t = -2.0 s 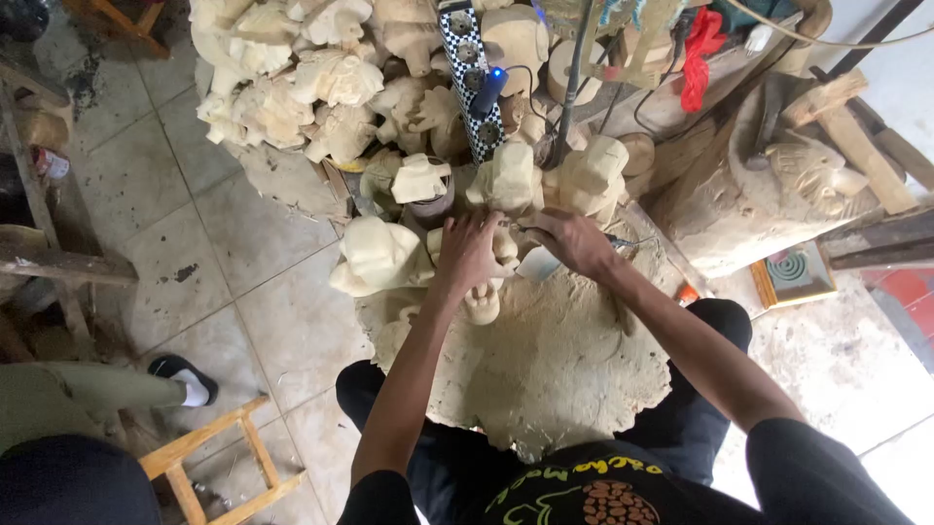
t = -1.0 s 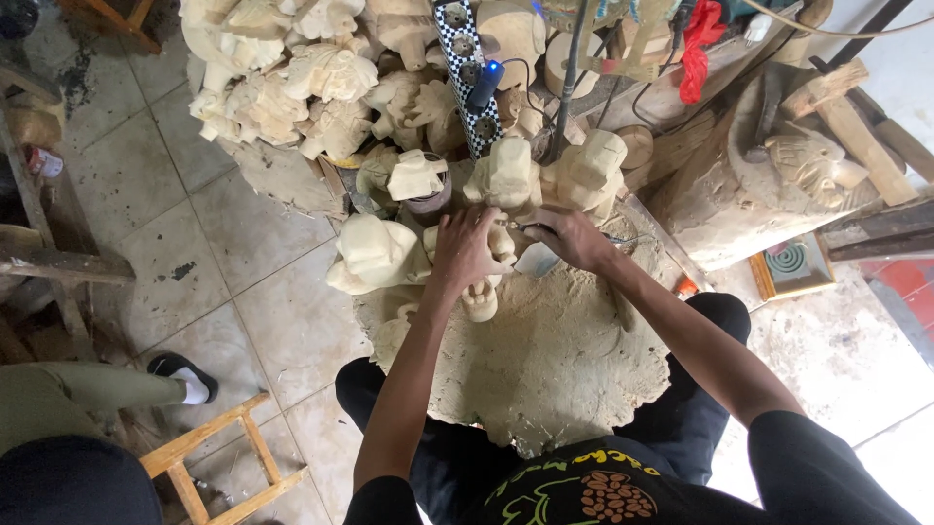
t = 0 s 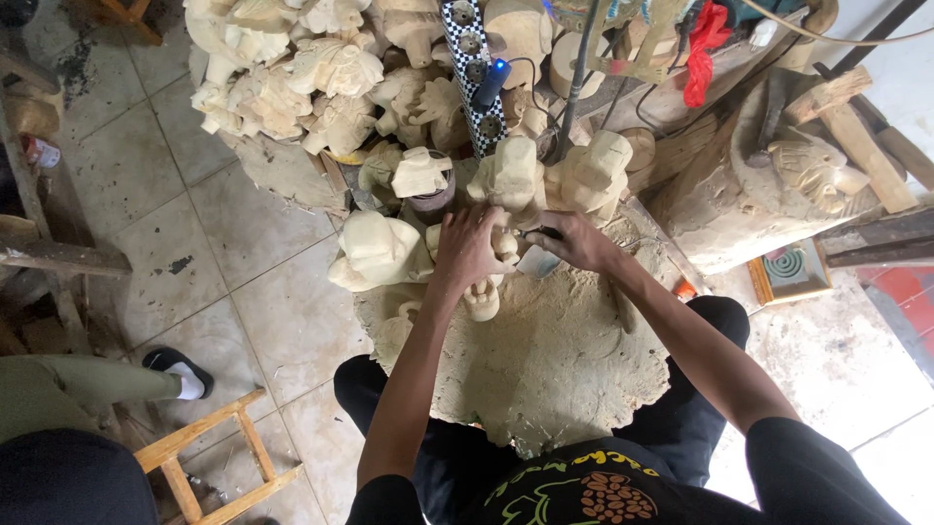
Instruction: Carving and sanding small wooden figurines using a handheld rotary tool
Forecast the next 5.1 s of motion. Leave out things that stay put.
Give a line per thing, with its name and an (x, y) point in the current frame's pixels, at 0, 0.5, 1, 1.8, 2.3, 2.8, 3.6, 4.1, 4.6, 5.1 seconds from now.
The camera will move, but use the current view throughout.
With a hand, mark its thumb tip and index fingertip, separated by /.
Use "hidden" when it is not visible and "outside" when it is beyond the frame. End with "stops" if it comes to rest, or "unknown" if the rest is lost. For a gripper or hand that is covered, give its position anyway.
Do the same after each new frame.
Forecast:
right hand: (520, 247)/(528, 248) (513, 234)/(515, 231) (519, 232)/(528, 231) (518, 235)/(521, 233) (529, 242)/(528, 239) (513, 233)/(513, 234) (529, 239)/(525, 236) (527, 249)/(527, 245) stops

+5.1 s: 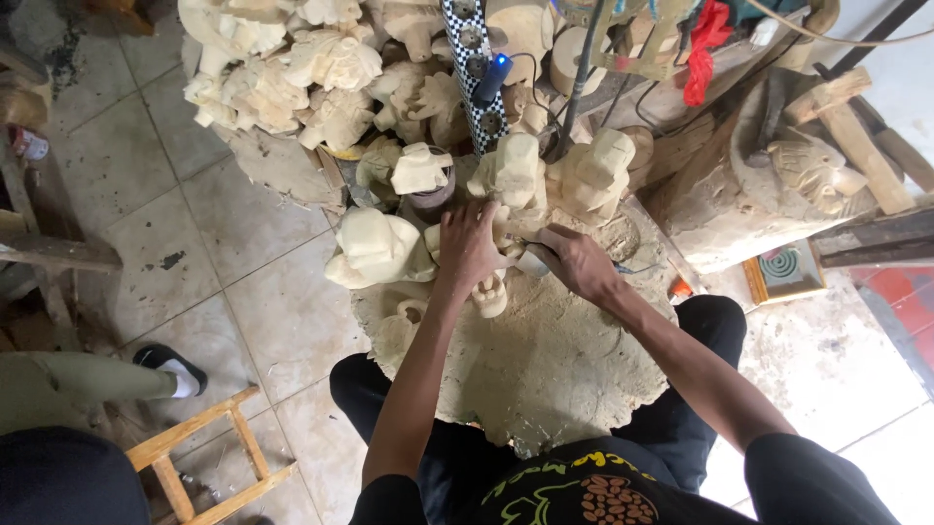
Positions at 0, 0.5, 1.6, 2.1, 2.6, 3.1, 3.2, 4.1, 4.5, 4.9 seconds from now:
handheld rotary tool: (569, 255) (568, 254) (567, 245) (585, 234) (571, 234) stops
right hand: (527, 245)/(532, 246) (529, 245)/(533, 244) (535, 256)/(531, 250) (546, 232)/(552, 229) (526, 233)/(532, 229) (529, 238)/(533, 238) (529, 242)/(531, 240) (544, 255)/(543, 248) (526, 244)/(524, 237) (529, 248)/(529, 244)

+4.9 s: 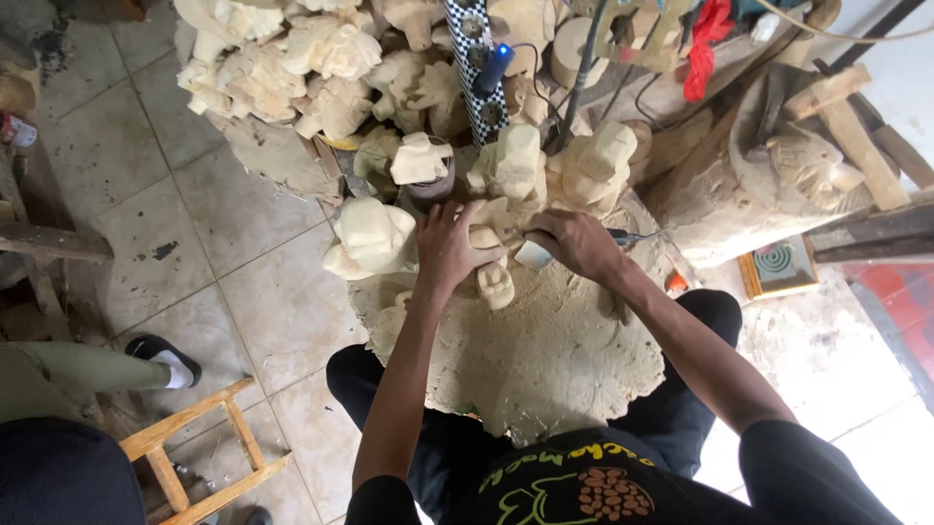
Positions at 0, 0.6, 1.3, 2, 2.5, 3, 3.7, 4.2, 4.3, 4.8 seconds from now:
handheld rotary tool: (575, 235) (572, 239) (573, 243) (575, 239) (572, 235) (572, 237) (574, 224) (576, 220) (578, 222) (593, 248)
right hand: (532, 243)/(532, 239) (542, 244)/(543, 239) (539, 246)/(538, 242) (541, 243)/(542, 240) (536, 229)/(545, 229) (537, 234)/(539, 231) (530, 232)/(528, 227) (525, 228)/(522, 222) (529, 229)/(523, 225) (549, 247)/(555, 246)

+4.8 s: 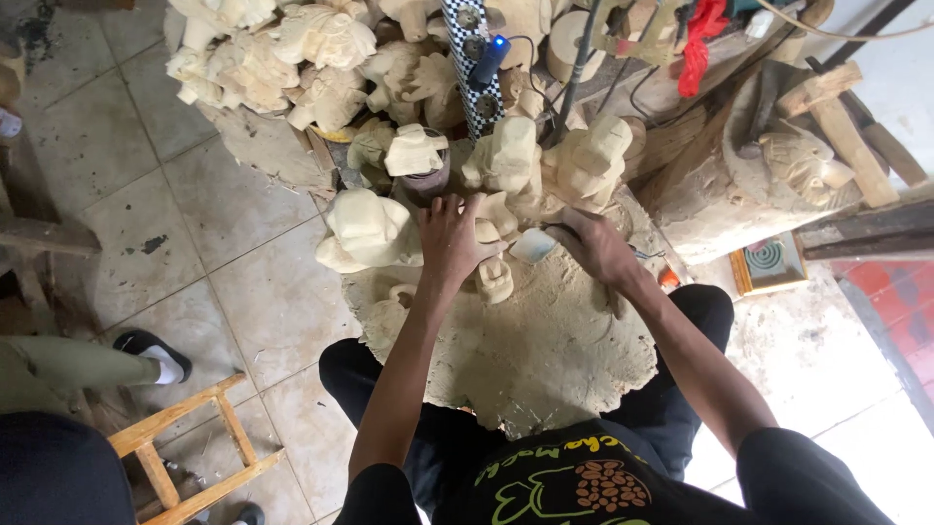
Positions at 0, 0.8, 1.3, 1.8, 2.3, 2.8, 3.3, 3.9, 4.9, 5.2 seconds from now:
handheld rotary tool: (587, 238) (573, 246) (574, 243) (570, 242) (557, 233) stops
left hand: (500, 250)/(480, 198) (496, 223)/(468, 196) (490, 228)/(485, 200) (481, 221)/(471, 195) (466, 209)/(452, 196) (474, 204)/(457, 192) (469, 203)/(451, 193) (465, 206)/(448, 195) (468, 198)/(452, 187) (467, 198)/(451, 187)
right hand: (542, 237)/(549, 236) (534, 237)/(536, 234) (532, 238)/(534, 234) (531, 236)/(535, 234) (517, 225)/(525, 221) (511, 224)/(522, 224) stops

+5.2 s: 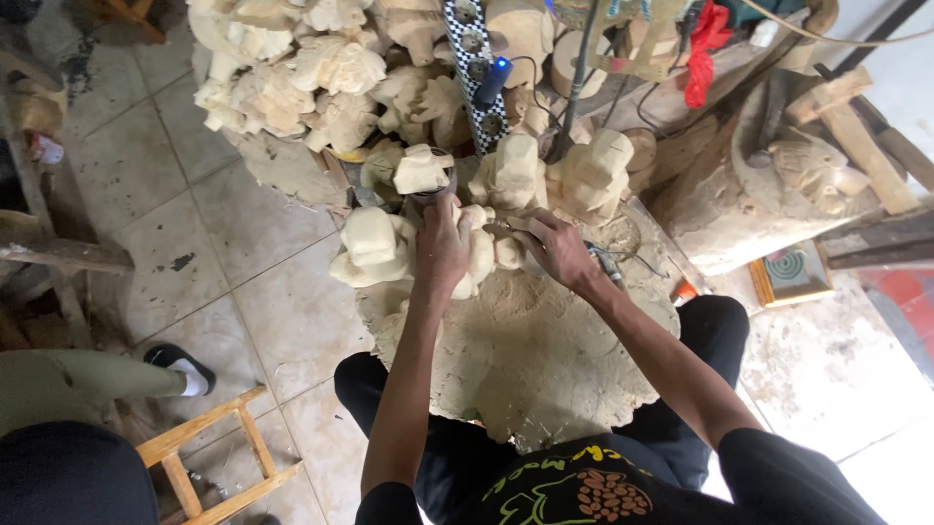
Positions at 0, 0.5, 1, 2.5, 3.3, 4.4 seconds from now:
right hand: (515, 234)/(522, 236) (511, 234)/(516, 233) (517, 230)/(514, 228) (521, 227)/(522, 225) (518, 219)/(522, 217) (520, 231)/(525, 227)

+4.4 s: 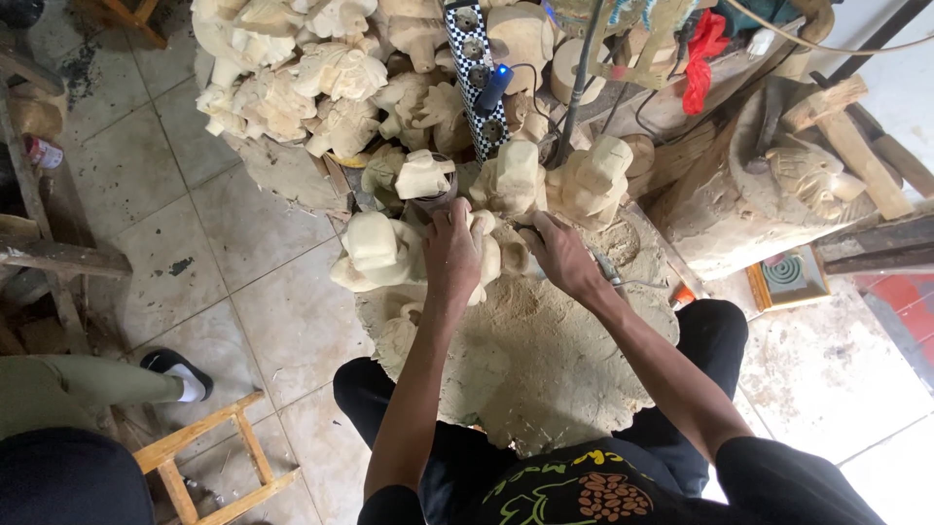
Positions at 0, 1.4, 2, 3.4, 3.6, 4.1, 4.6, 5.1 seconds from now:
pale wooden figurine: (486, 252) (483, 251) (482, 252) (493, 245) (491, 242) (498, 251) (506, 260) (508, 229)
handheld rotary tool: (562, 248) (559, 248) (563, 241) (572, 240) (572, 239) (577, 246) (580, 255) (571, 262)
left hand: (486, 224)/(466, 213) (482, 219)/(463, 207) (480, 217)/(463, 207) (503, 242)/(492, 213) (501, 244)/(492, 206) (515, 254)/(503, 227) (508, 265)/(496, 242) (515, 267)/(482, 251)
right hand: (522, 237)/(526, 232) (519, 239)/(521, 239) (525, 231)/(523, 227) (533, 234)/(538, 232) (537, 232)/(540, 230) (537, 239)/(544, 239) (535, 247)/(542, 247) (525, 260)/(525, 258)

